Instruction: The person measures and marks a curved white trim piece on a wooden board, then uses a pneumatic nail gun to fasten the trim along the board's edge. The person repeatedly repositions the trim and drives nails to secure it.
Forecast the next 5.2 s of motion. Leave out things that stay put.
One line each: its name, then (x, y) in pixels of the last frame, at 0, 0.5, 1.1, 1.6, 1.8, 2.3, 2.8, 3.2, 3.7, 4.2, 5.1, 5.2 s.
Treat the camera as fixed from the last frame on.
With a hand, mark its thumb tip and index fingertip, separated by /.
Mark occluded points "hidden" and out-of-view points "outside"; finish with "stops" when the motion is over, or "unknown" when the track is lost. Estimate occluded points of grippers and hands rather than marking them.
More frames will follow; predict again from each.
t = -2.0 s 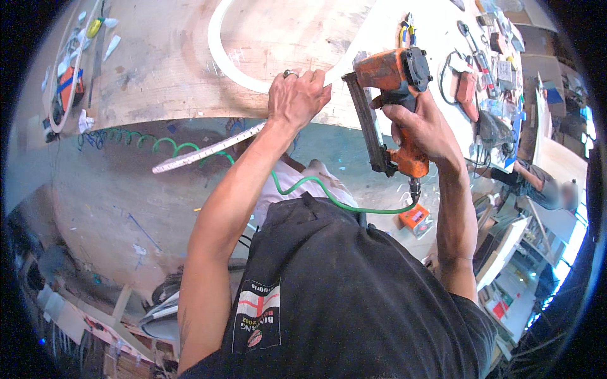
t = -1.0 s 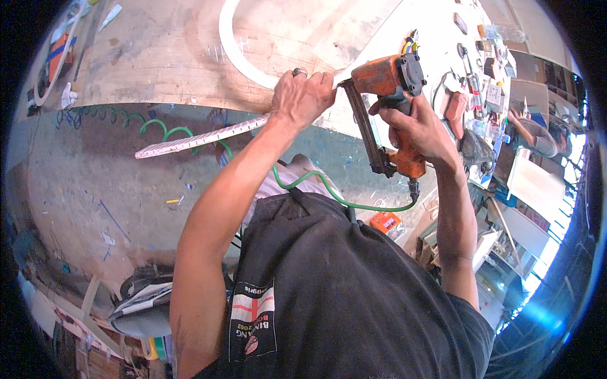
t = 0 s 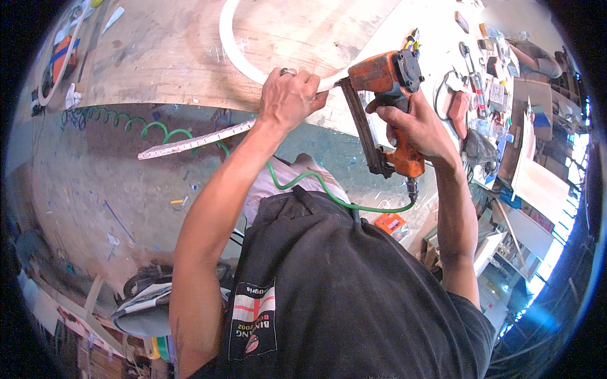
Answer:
orange pneumatic nail gun: (388, 95) (388, 97) (390, 99) (384, 97) (383, 97) (393, 105) (408, 145) (406, 153) (402, 150) (391, 157) (388, 139) (388, 137)
curved white trim piece: (249, 71) (252, 73) (250, 71) (250, 71) (250, 72) (247, 72) (247, 79) (245, 76) (232, 63) stops
left hand: (321, 96)/(311, 88) (322, 94)/(312, 87) (322, 93)/(311, 87) (325, 93)/(312, 88) (324, 94)/(312, 88) (321, 98)/(309, 89) (322, 89)/(314, 83) (330, 82)/(314, 78) (291, 98)/(289, 80) (300, 98)/(294, 84) (303, 100)/(292, 93) (303, 101)/(292, 94)
right hand: (380, 114)/(382, 84) (382, 112)/(379, 94) (382, 115)/(384, 88) (378, 117)/(381, 87) (376, 116)/(379, 86) (385, 117)/(381, 100) (402, 151)/(405, 131) (400, 157)/(404, 141) (396, 154)/(397, 136) (381, 159)/(390, 139) (377, 142)/(386, 123) (375, 142)/(385, 123)

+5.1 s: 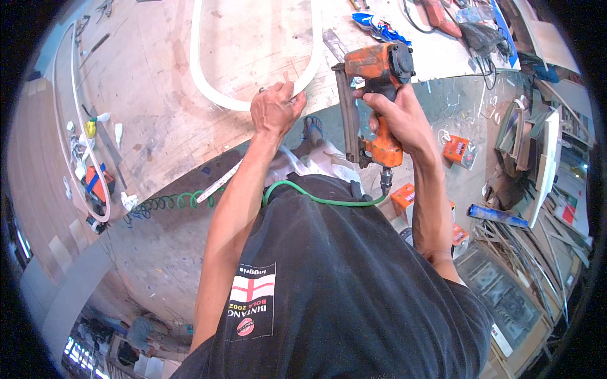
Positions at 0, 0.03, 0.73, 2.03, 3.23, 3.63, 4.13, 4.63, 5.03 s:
orange pneumatic nail gun: (377, 85) (375, 84) (355, 76) (355, 80) (348, 83) (346, 82) (373, 83) (404, 83) (404, 83)
left hand: (302, 94)/(290, 94) (302, 94)/(291, 94) (306, 88)/(296, 90) (307, 89)/(296, 89) (310, 90)/(297, 89) (309, 90)/(298, 90) (307, 91)/(295, 90) (305, 79)/(292, 73) (304, 75)/(296, 69)
right hand: (367, 95)/(368, 74) (365, 96)/(368, 73) (347, 91)/(354, 64) (346, 96)/(355, 65) (339, 100)/(348, 71) (338, 98)/(343, 69) (362, 95)/(370, 72) (397, 88)/(392, 72) (396, 87)/(393, 70)

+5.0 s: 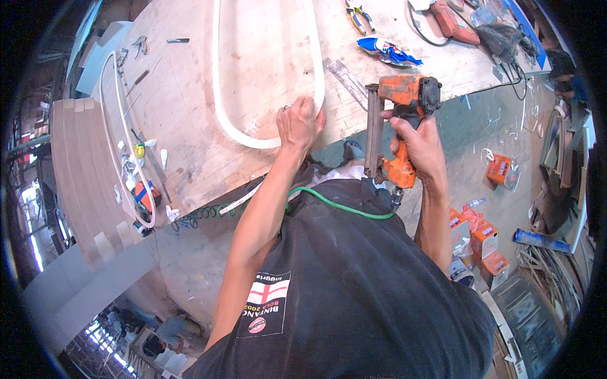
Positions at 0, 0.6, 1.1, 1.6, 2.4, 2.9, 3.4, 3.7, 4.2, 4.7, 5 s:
orange pneumatic nail gun: (405, 114) (403, 133) (404, 145) (402, 154) (393, 162) (391, 158) (369, 134) (352, 128) (349, 125) (345, 127) (344, 128)
curved white trim piece: (260, 144) (260, 141) (257, 140) (246, 135) (246, 131) (249, 133) (249, 135) (253, 134) stops
left hand: (318, 112)/(311, 106) (319, 114)/(312, 108) (327, 107)/(314, 100) (299, 151)/(294, 124) (293, 141)/(294, 123) (303, 137)/(296, 127) (302, 137)/(297, 128) (306, 137)/(300, 130) stops
right hand: (394, 119)/(393, 100) (392, 139)/(396, 118) (391, 150)/(393, 130) (391, 157)/(395, 139) (379, 168)/(384, 148) (377, 165)/(383, 141) (356, 147)/(365, 125) (344, 144)/(352, 118) (339, 143)/(350, 112) (336, 145)/(347, 114) (333, 145)/(346, 117)

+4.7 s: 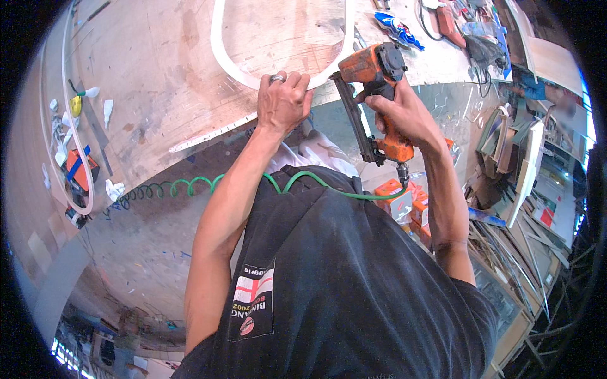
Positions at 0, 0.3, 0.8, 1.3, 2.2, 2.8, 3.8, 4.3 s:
orange pneumatic nail gun: (376, 86) (375, 87) (374, 90) (373, 89) (372, 92) (371, 94) stops
right hand: (369, 101)/(373, 75) (366, 102)/(372, 77) (369, 101)/(371, 79) (366, 106)/(369, 77) (365, 104)/(367, 85) (365, 106)/(366, 82) (364, 107)/(366, 86) (360, 112)/(363, 86)

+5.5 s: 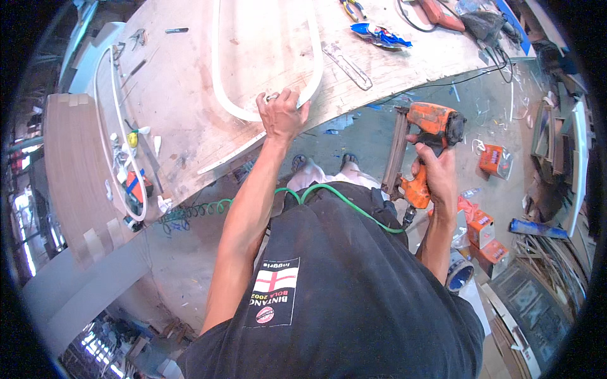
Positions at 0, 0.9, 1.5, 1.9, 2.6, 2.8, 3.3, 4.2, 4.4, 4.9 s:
orange pneumatic nail gun: (427, 142) (436, 156) (378, 187) (382, 181) (337, 132) (335, 123) (335, 122) (330, 126) (330, 126) (326, 130)
curved white trim piece: (247, 116) (225, 106) (235, 104) (238, 104) (243, 109) (246, 109) stops
left hand: (307, 103)/(298, 99) (266, 131)/(265, 114) (286, 123)/(283, 113) (288, 122)/(287, 110) (292, 124)/(288, 117) (294, 125)/(290, 117) stops
right hand: (419, 144)/(421, 126) (428, 155)/(430, 141) (368, 183)/(382, 168) (369, 179)/(384, 161) (325, 143)/(338, 121) (324, 133)/(336, 113) (326, 131)/(334, 117) (321, 136)/(325, 128) (320, 135)/(324, 129) (315, 141)/(325, 120)

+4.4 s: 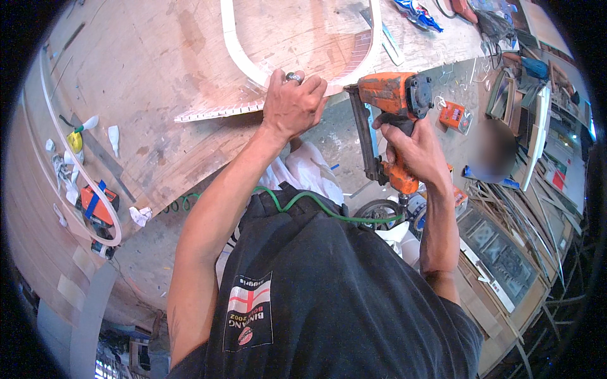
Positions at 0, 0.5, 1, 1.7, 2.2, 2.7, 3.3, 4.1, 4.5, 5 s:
orange pneumatic nail gun: (393, 116) (390, 120) (388, 117) (382, 124) (394, 137) (426, 188) (427, 198) (400, 209) (386, 189) (376, 133)
curved white trim piece: (258, 77) (258, 75) (259, 76) (259, 78) (256, 74) (246, 66) (225, 52) (232, 60) (243, 63) (249, 70)
left hand: (324, 99)/(320, 89) (325, 98)/(321, 87) (325, 97)/(322, 87) (325, 101)/(323, 90) (323, 98)/(317, 90) (326, 86)/(306, 77) (278, 87)/(269, 67) (293, 94)/(291, 82) (308, 92)/(302, 81) (303, 99)/(303, 87)
right hand: (385, 126)/(380, 115) (382, 134)/(383, 105) (378, 130)/(377, 108) (375, 139)/(376, 109) (385, 146)/(389, 122) (419, 192)/(426, 172) (422, 199)/(425, 186) (396, 212)/(405, 193) (375, 194)/(387, 170) (366, 147)/(370, 120)

